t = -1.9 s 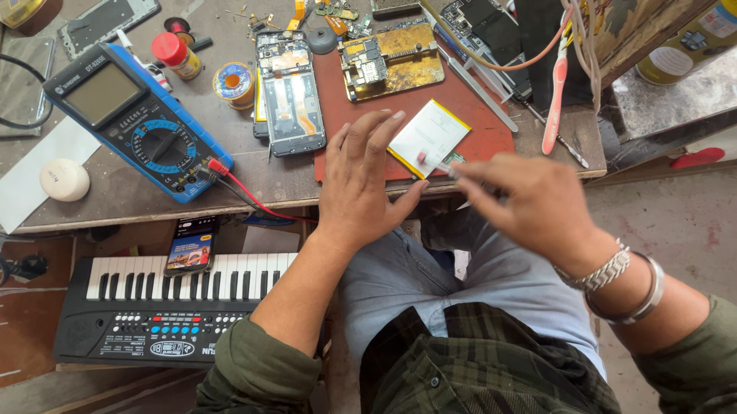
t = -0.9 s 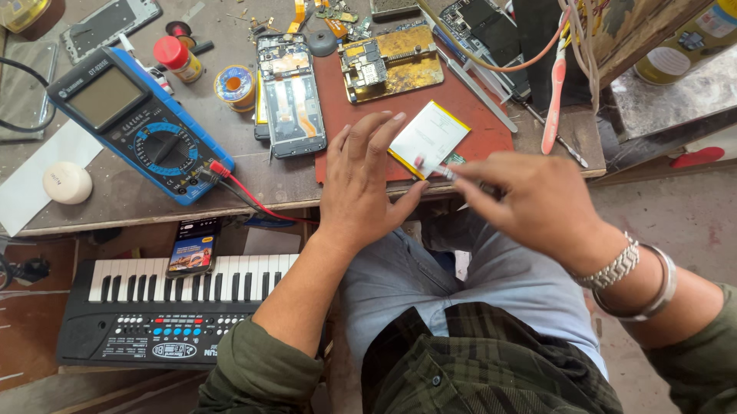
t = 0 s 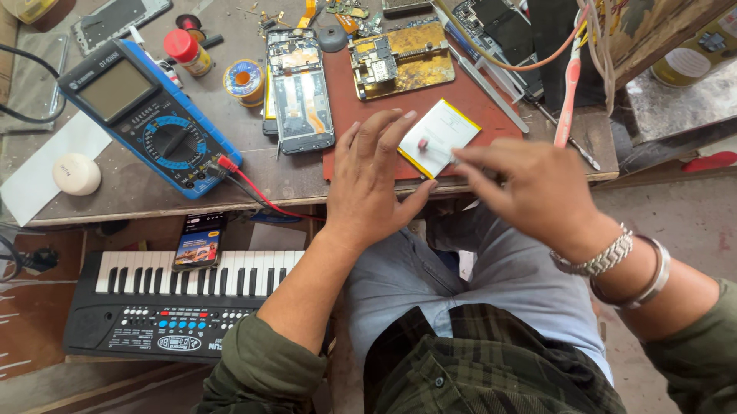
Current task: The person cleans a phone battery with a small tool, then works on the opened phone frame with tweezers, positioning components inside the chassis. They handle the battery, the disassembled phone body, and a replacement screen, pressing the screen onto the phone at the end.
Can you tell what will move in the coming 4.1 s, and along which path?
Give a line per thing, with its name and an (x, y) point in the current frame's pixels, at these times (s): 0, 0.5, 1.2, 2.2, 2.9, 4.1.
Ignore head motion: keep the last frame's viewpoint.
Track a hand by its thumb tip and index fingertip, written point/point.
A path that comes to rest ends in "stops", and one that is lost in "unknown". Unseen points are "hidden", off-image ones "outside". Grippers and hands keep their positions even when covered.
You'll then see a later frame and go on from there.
small metal tool with pink round tip: (448, 154) (468, 126) (460, 124) (447, 124) (422, 158) (460, 171)
right hand: (463, 174)/(459, 158) (473, 146)/(477, 128) (463, 140)/(469, 129) (456, 139)/(460, 130) (438, 169)/(439, 155) (473, 184)/(476, 172)

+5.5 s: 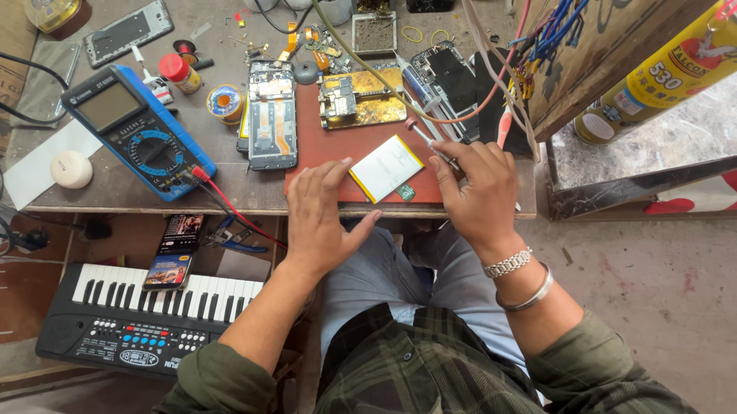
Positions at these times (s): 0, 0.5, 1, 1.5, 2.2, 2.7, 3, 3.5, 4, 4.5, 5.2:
small metal tool with pink round tip: (433, 145) (429, 138) (424, 138) (427, 142) (425, 144) (426, 146) (428, 146) (428, 146) (428, 143) (423, 140) (414, 142)
smartphone with lit screen: (174, 253) (174, 253) (174, 253) (174, 253) (174, 253) (177, 237) (172, 236) (186, 224) stops
left hand: (374, 212)/(345, 160) (384, 207)/(364, 149) (386, 196)/(361, 144) (354, 206)/(331, 160) (211, 241)/(109, 228) (204, 246)/(109, 228) (196, 239)/(110, 216) (213, 229)/(170, 198) (203, 239)/(178, 236) (386, 216)/(362, 147) (389, 204)/(371, 139)

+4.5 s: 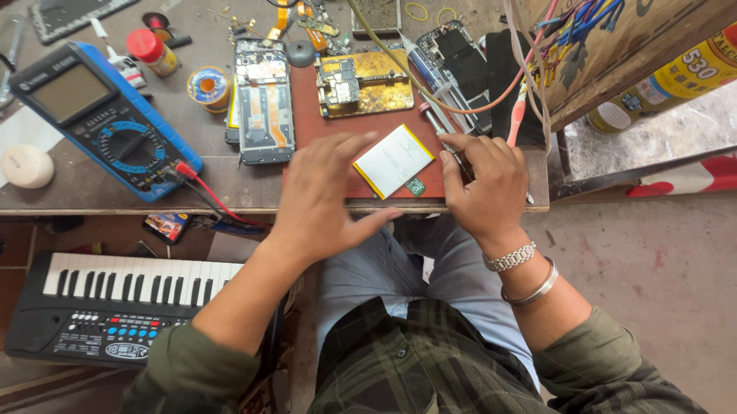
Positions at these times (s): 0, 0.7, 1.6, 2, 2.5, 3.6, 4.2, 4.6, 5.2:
small metal tool with pink round tip: (442, 132) (431, 134) (416, 134) (416, 134) (416, 134) hidden hidden (431, 137) (385, 187)
left hand: (390, 211)/(366, 138) (391, 197)/(375, 128) (373, 184)/(369, 120) (377, 181)/(342, 107) (377, 165)/(344, 103) (350, 145)/(330, 126) (363, 158)/(343, 132) (365, 162)/(351, 133) (358, 187)/(356, 174)
right hand: (443, 153)/(443, 140) (451, 155)/(454, 139) (431, 166)/(436, 127) (419, 158)/(421, 117) (391, 169)/(398, 132) (406, 135)/(397, 120) (392, 141)/(403, 116) (442, 137)/(449, 116) (414, 188)/(408, 169)

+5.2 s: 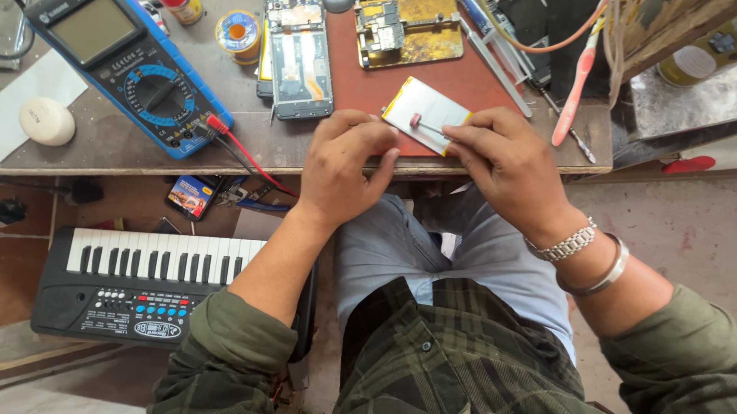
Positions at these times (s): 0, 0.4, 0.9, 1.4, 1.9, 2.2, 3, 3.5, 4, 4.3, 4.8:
small metal tool with pink round tip: (446, 133) (437, 140) (441, 129) (445, 123) (439, 130) (441, 127) (454, 113) (460, 107) (475, 107) (482, 119) (503, 119)
left hand: (394, 150)/(394, 135) (402, 156)/(394, 152) (401, 156)/(395, 152) (401, 157)/(394, 153) (400, 157)/(393, 154) (401, 158)/(394, 152) (401, 159)/(393, 153) stops
right hand: (455, 151)/(450, 130) (458, 154)/(449, 136) (460, 147)/(451, 126) (465, 147)/(455, 127) (458, 148)/(448, 130) (460, 148)/(450, 130) (465, 135)/(459, 115) (469, 128)/(467, 112) (480, 127)/(480, 111) (487, 142)/(487, 124) (504, 143)/(505, 125)

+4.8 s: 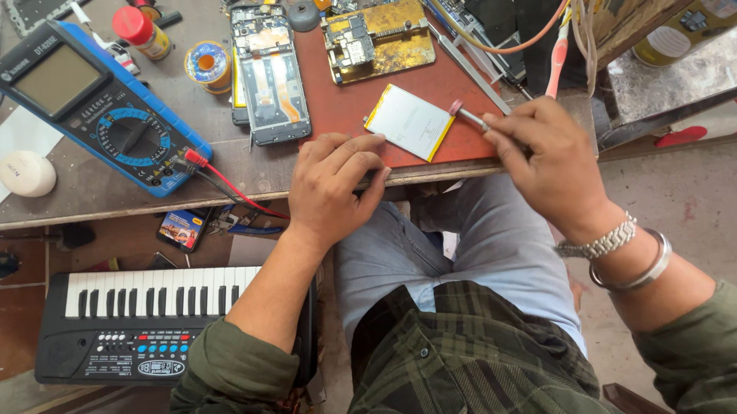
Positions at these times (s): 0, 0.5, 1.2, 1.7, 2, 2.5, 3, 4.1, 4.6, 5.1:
white phone battery with yellow edges: (409, 122) (409, 122) (409, 122) (409, 122) (409, 122) (404, 125) (445, 124) (445, 99) (449, 97) (419, 109)
small metal tool with pink round tip: (480, 123) (474, 134) (469, 152) (492, 188) (514, 180) (483, 76) hidden hidden hidden hidden
opened phone frame with orange flex cables: (269, 75) (269, 75) (269, 75) (269, 75) (269, 75) (269, 75) (269, 75) (264, 70) (273, 54) (317, 96)
left hand: (383, 168)/(374, 167) (383, 168)/(374, 167) (382, 168)/(375, 166) (378, 163)/(373, 149) (378, 155)/(418, 97) (369, 144)/(408, 96) (407, 145)/(426, 109) (297, 107)/(205, 27) (325, 100)/(258, 49) (312, 149)/(308, 81)
right hand: (489, 141)/(487, 123) (484, 152)/(478, 134) (479, 167)/(475, 149) (496, 195)/(483, 183) (506, 190)/(496, 168) (458, 101)/(451, 85) (416, 131)/(439, 72) (424, 92)/(405, 62) (438, 93)/(446, 65) (411, 119)/(415, 68)

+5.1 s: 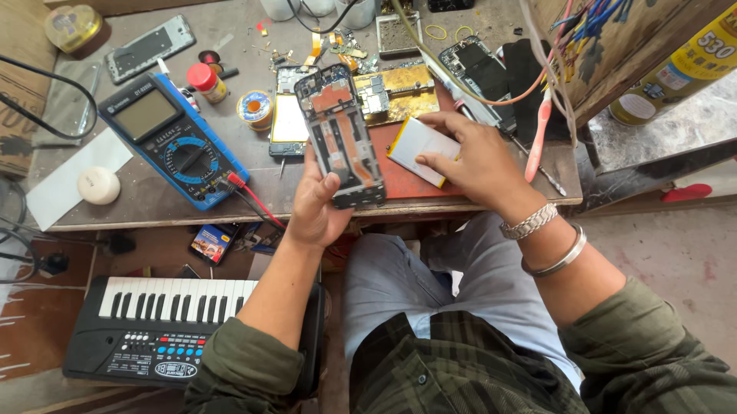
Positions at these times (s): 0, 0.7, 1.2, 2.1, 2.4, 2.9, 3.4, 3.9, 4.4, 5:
opened phone frame with orange flex cables: (340, 136) (372, 159) (390, 167) (368, 162) (377, 174) (387, 178) (393, 175) (388, 174) (382, 173) (371, 156)
left hand: (332, 179)/(333, 125) (337, 157)/(388, 139) (357, 164)/(408, 141) (331, 167)/(379, 138) (344, 179)/(391, 149) (357, 183)/(401, 154) (361, 176)/(405, 149) (354, 172)/(402, 153) (345, 169)/(392, 145) (336, 152)/(374, 126)
right hand: (420, 160)/(425, 119) (439, 139)/(441, 129) (447, 138)/(447, 129) (442, 144)/(444, 140) (437, 156)/(440, 153) (434, 162)/(438, 158) (440, 157)/(443, 154) (525, 139)/(515, 152) (583, 129)/(595, 129) (544, 109)/(552, 101)

